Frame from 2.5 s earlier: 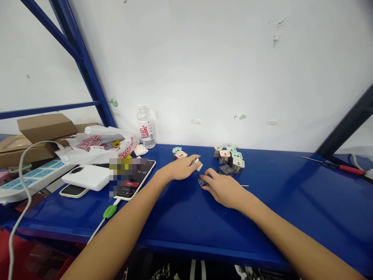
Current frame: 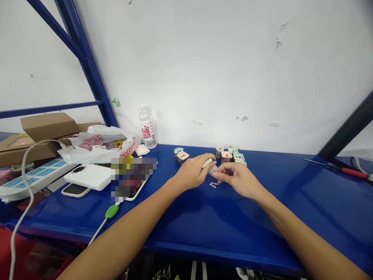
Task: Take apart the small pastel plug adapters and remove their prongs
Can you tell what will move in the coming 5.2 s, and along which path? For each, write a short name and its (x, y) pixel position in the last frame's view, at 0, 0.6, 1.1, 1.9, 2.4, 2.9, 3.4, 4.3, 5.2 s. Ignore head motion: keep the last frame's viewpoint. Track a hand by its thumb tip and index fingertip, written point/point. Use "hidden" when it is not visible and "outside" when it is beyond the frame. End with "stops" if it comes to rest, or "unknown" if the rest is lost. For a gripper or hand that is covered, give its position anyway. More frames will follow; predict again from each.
right hand: (212, 174)/(217, 181) (210, 169)/(212, 175) (212, 169)/(216, 180) (211, 167)/(216, 179) (211, 167)/(217, 179) (212, 171)/(220, 182) stops

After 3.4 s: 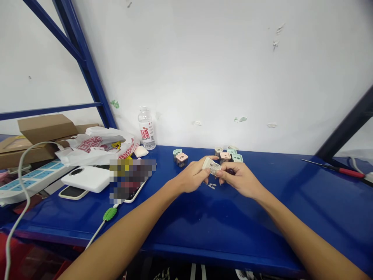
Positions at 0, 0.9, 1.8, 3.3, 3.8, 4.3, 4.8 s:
beige adapter faceplate: (209, 164) (210, 165) (210, 166) (197, 170) (196, 175) (202, 182) (204, 184)
clear plastic insert: (214, 168) (214, 169) (214, 170) (198, 171) (197, 177) hidden hidden
left hand: (210, 168)/(217, 158) (210, 170)/(216, 163) (209, 170)/(216, 166) (196, 179)/(203, 168) (201, 186)/(201, 180) (208, 192)/(209, 190) (209, 191)/(211, 189)
right hand: (214, 171)/(222, 182) (213, 172)/(221, 183) (212, 177)/(220, 182) (221, 158)/(221, 171) stops

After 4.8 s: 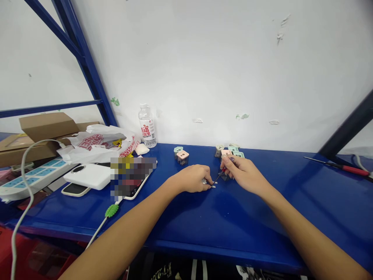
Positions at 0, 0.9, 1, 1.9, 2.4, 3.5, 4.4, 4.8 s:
beige adapter faceplate: (205, 181) (205, 182) (205, 182) (205, 174) (207, 169) (205, 169) stops
small red screwdriver: (223, 169) (224, 168) (226, 165) (257, 198) (260, 196) hidden hidden hidden
metal plug prong: (213, 186) hidden hidden (214, 175) hidden hidden hidden hidden
left hand: (210, 188)/(212, 186) (208, 187)/(210, 189) (207, 187)/(209, 189) (211, 179)/(213, 175) (212, 183)/(220, 165) (208, 174)/(213, 167) (204, 174)/(210, 168) (204, 175)/(210, 169)
right hand: (222, 156)/(223, 170) (222, 156)/(224, 171) (225, 153)/(228, 169) (215, 170)/(220, 180) (216, 170)/(223, 178) (214, 172)/(218, 179) (218, 180)/(215, 183) (218, 181)/(213, 183)

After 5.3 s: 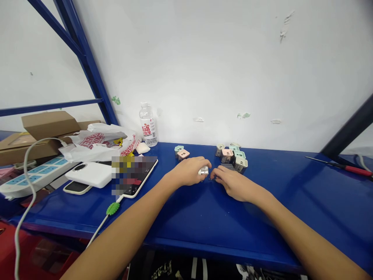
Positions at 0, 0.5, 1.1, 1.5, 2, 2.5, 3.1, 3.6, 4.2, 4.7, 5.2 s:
beige adapter faceplate: (203, 170) (203, 171) (203, 171) (205, 171) (207, 175) (207, 177) (208, 176) (210, 176) stops
clear plastic insert: (205, 171) (205, 172) (205, 172) (206, 172) (207, 176) (207, 178) (209, 177) (211, 177) stops
left hand: (204, 175)/(210, 170) (204, 176)/(210, 171) (204, 177)/(210, 172) (207, 177)/(212, 167) (209, 180)/(212, 176) (209, 181)/(212, 178) (209, 181)/(216, 168) (211, 184)/(218, 161) stops
right hand: (220, 180)/(212, 181) (219, 181)/(211, 183) (220, 179)/(212, 181) (214, 175)/(217, 175) (213, 177)/(217, 178) (213, 177)/(219, 180) (213, 171)/(218, 176) (212, 169)/(219, 177) (211, 169)/(220, 177) (209, 174)/(218, 177) (209, 173)/(218, 176)

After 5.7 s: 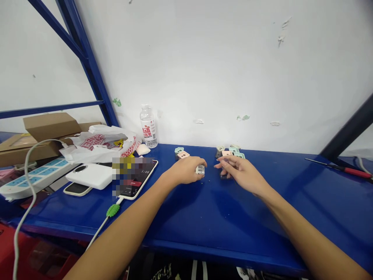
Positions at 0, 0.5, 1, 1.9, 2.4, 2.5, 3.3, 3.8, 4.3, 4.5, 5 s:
beige adapter faceplate: (200, 170) (201, 173) (201, 175) (201, 176) (203, 176) stops
clear plastic insert: (200, 170) (202, 174) (201, 175) (203, 176) stops
left hand: (202, 176)/(207, 168) (203, 180)/(208, 174) (203, 182)/(207, 180) (212, 180)/(209, 182) (211, 187)/(216, 169) (209, 187)/(216, 166) (208, 187)/(216, 168) (208, 187)/(216, 166) (208, 187)/(216, 165) stops
right hand: (220, 162)/(216, 161) (219, 161)/(218, 166) (221, 159)/(220, 163) (230, 154)/(224, 156) (230, 155)/(225, 155) (229, 156)/(224, 155) (221, 167)/(216, 149) (225, 165)/(219, 148) (224, 166)/(216, 152) (221, 168)/(214, 152) (220, 168)/(213, 154)

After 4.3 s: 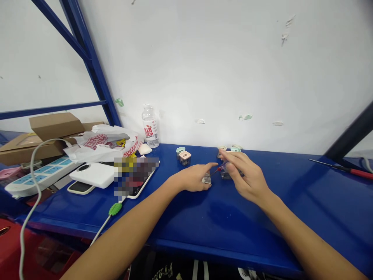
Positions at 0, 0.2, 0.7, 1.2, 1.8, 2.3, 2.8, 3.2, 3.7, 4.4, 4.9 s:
beige adapter faceplate: (206, 178) (206, 178) (206, 177) (195, 170) (196, 172) (198, 174) (198, 173) (197, 172) (198, 172) (202, 174) (203, 177)
clear plastic insert: (207, 179) (207, 179) (206, 178) (196, 171) (197, 173) hidden hidden hidden hidden (203, 175) (204, 178)
left hand: (210, 187)/(218, 165) (210, 187)/(218, 165) (210, 186)/(217, 162) (194, 176)/(200, 175) (196, 179)/(202, 179) (208, 184)/(205, 182) (207, 182)/(206, 182) (207, 181)/(206, 182) (209, 179)/(208, 180) (205, 183)/(215, 169) (206, 185)/(217, 168)
right hand: (226, 166)/(218, 151) (223, 168)/(216, 152) (222, 168)/(215, 154) (218, 170)/(210, 159) (218, 169)/(211, 158) (224, 164)/(219, 152) (225, 164)/(221, 151) (225, 165)/(220, 152) (225, 165)/(222, 146) (227, 166)/(223, 148) (221, 171)/(215, 156)

